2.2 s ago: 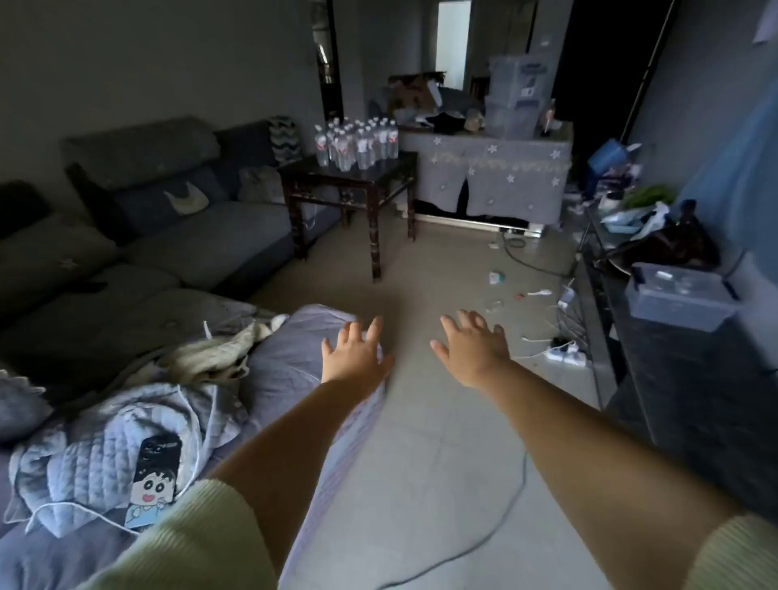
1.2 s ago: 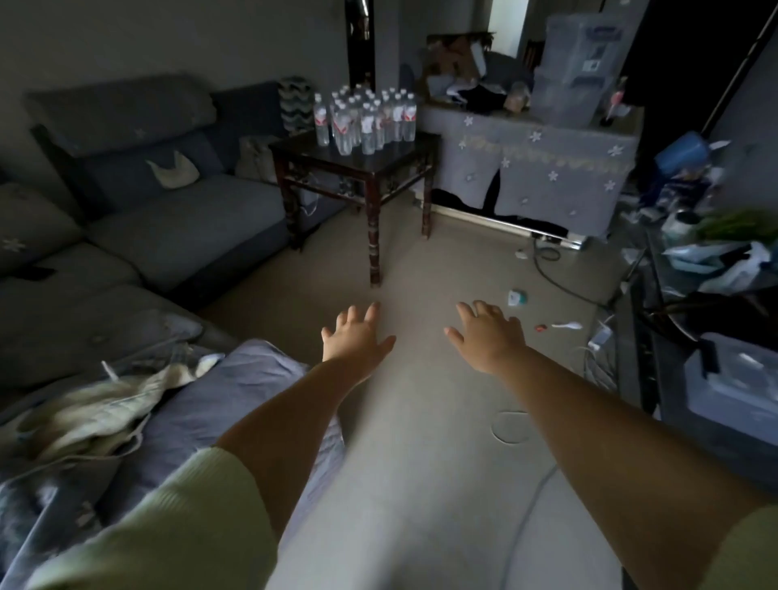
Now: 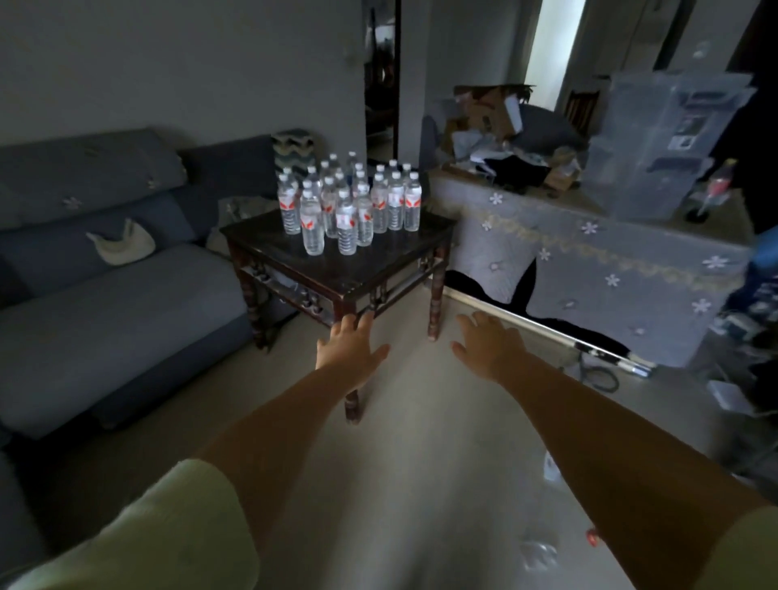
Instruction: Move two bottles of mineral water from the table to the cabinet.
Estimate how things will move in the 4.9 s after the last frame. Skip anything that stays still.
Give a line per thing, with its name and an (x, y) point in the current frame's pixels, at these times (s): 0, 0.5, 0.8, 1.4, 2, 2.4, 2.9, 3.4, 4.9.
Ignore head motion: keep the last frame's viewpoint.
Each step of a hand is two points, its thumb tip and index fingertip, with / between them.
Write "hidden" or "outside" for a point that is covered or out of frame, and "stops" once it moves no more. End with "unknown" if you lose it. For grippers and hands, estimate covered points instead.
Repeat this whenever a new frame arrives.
clear water bottle with red label: (346, 225) (346, 225) (346, 225) (346, 225) (344, 222) (343, 217) (360, 198) (413, 194) (682, 336)
clear water bottle with red label: (363, 217) (363, 217) (363, 217) (363, 217) (361, 216) (353, 216) (380, 190) (443, 186) (686, 381)
left hand: (388, 345)/(368, 308) (403, 252)/(387, 234) (426, 224)/(412, 209) (380, 221)/(364, 214) (358, 227)/(333, 223) (355, 219)/(339, 221) (371, 200)/(353, 201) (423, 198)/(408, 194) (672, 344)/(692, 345)
right hand: (452, 341)/(459, 314) (452, 245)/(454, 229) (457, 219)/(460, 209) (404, 210)/(399, 204) (362, 229)/(356, 216) (353, 228)/(352, 219) (377, 203)/(378, 189) (437, 196)/(443, 188) (667, 363)/(694, 400)

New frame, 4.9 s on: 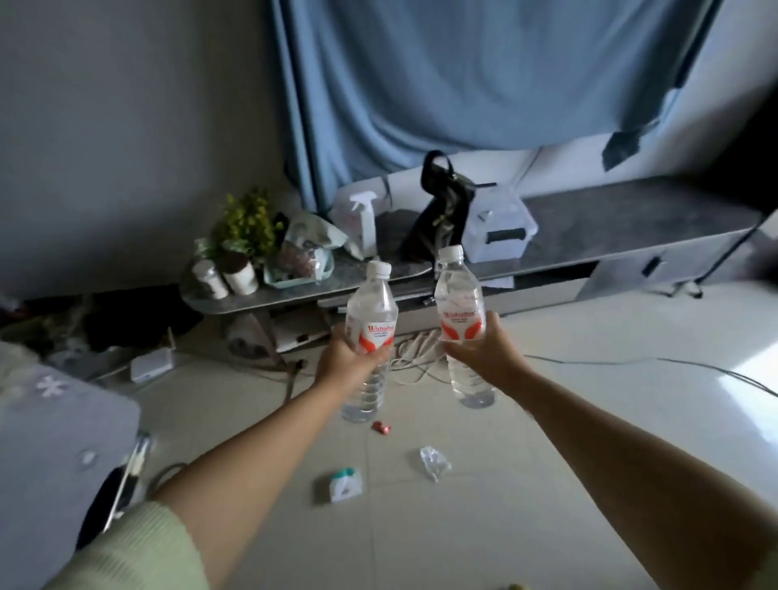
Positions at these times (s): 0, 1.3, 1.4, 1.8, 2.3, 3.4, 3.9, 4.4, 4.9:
clear water bottle with red label: (370, 341) outside outside outside outside (716, 141) (700, 160) (703, 159) (761, 109)
clear water bottle with red label: (463, 326) outside outside outside outside (742, 142) (720, 159) (726, 157) (768, 118)
left hand: (392, 348)/(364, 335) outside outside outside outside (730, 143)/(711, 141) (714, 161)/(698, 158) (715, 164)/(685, 158) (753, 104)/(736, 102)
right hand: (438, 346)/(466, 322) outside outside outside outside (734, 145)/(738, 143) (711, 162)/(715, 163) (723, 160)/(729, 152) (766, 105)/(757, 105)

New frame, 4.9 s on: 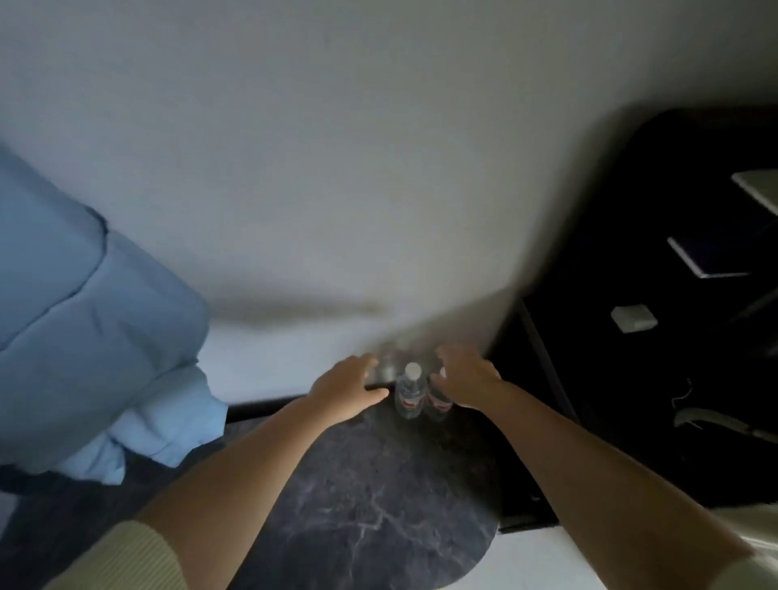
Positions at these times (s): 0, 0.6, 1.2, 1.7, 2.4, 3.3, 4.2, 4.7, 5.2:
left hand: (387, 385)/(377, 356) outside unknown
right hand: (433, 371)/(438, 351) (244, 529)/(227, 492) unknown

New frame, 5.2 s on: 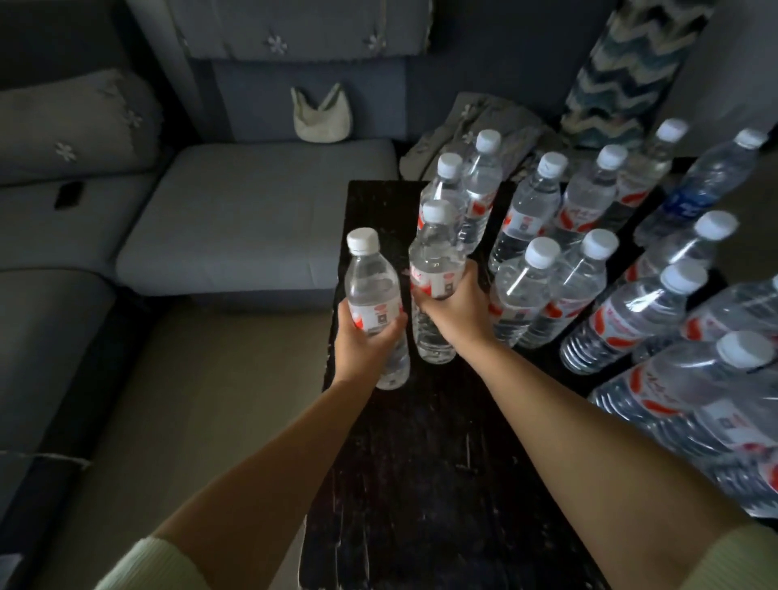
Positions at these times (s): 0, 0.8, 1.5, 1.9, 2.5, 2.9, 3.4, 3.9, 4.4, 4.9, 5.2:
clear water bottle with red label: (376, 309) (556, 441) hidden hidden hidden hidden hidden hidden hidden hidden hidden
clear water bottle with red label: (436, 282) (711, 511) hidden hidden hidden hidden hidden hidden hidden hidden hidden
left hand: (404, 317)/(373, 301) (598, 477)/(568, 407) unknown
right hand: (409, 285)/(446, 260) (654, 488)/(755, 465) unknown

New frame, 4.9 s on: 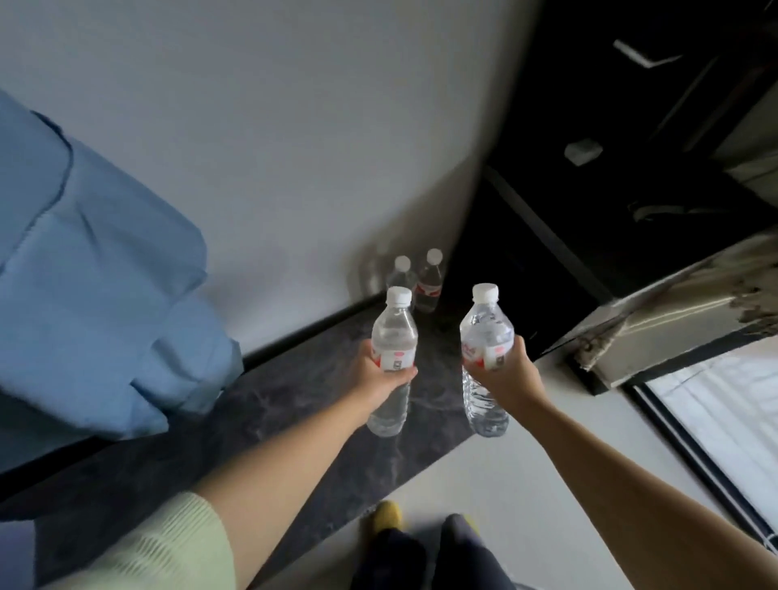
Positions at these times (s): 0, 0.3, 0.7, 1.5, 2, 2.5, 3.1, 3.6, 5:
clear water bottle with red label: (393, 361) (426, 318) (437, 301) (443, 299) (443, 299) (443, 299) hidden hidden hidden
clear water bottle with red label: (486, 360) (483, 314) (461, 284) (466, 286) (466, 286) (466, 286) hidden hidden hidden
left hand: (416, 367)/(387, 349) (444, 335)/(421, 317) (453, 306)/(422, 300) (445, 321)/(415, 291) (400, 330)/(385, 316) (357, 442)/(325, 420) outside unknown
right hand: (465, 359)/(496, 345) (466, 322)/(489, 302) (448, 300)/(464, 280) (469, 313)/(482, 284) (464, 331)/(462, 313) (421, 399)/(404, 367) outside unknown

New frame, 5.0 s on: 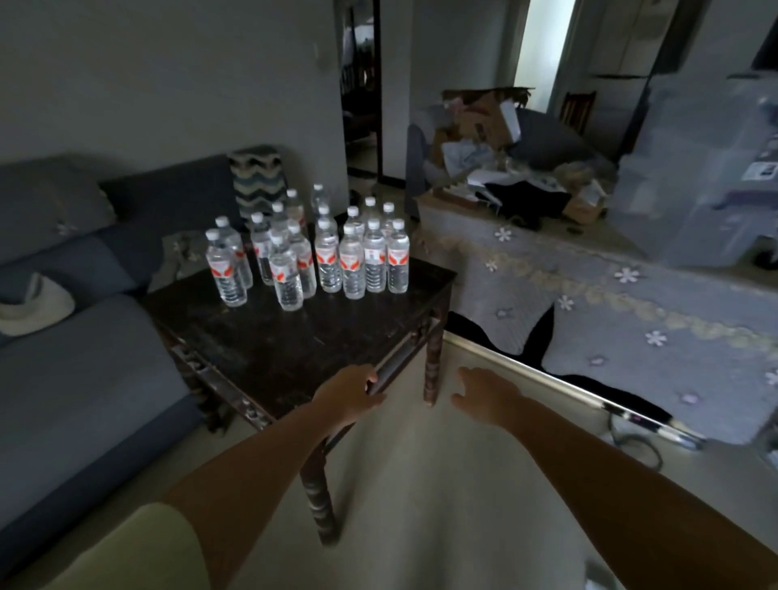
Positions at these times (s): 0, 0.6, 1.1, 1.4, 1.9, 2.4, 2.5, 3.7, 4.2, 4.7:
clear water bottle with red label: (353, 264) (353, 264) (353, 264) (350, 261) (354, 266) (391, 266) (404, 261) (671, 475) outside hidden
clear water bottle with red label: (397, 258) (397, 258) (397, 258) (399, 256) (399, 258) (432, 255) (445, 254) outside hidden hidden
left hand: (382, 393)/(371, 379) (398, 302)/(385, 296) (368, 277)/(348, 275) (369, 266)/(343, 262) (369, 261)/(347, 259) (406, 261)/(393, 259) (417, 257)/(408, 254) (676, 502)/(683, 498) outside unknown
right hand: (450, 388)/(458, 369) (445, 290)/(448, 289) (406, 273)/(415, 261) (391, 272)/(401, 253) (389, 267)/(396, 255) (421, 259)/(429, 250) (433, 258)/(442, 249) (714, 559)/(764, 586) unknown

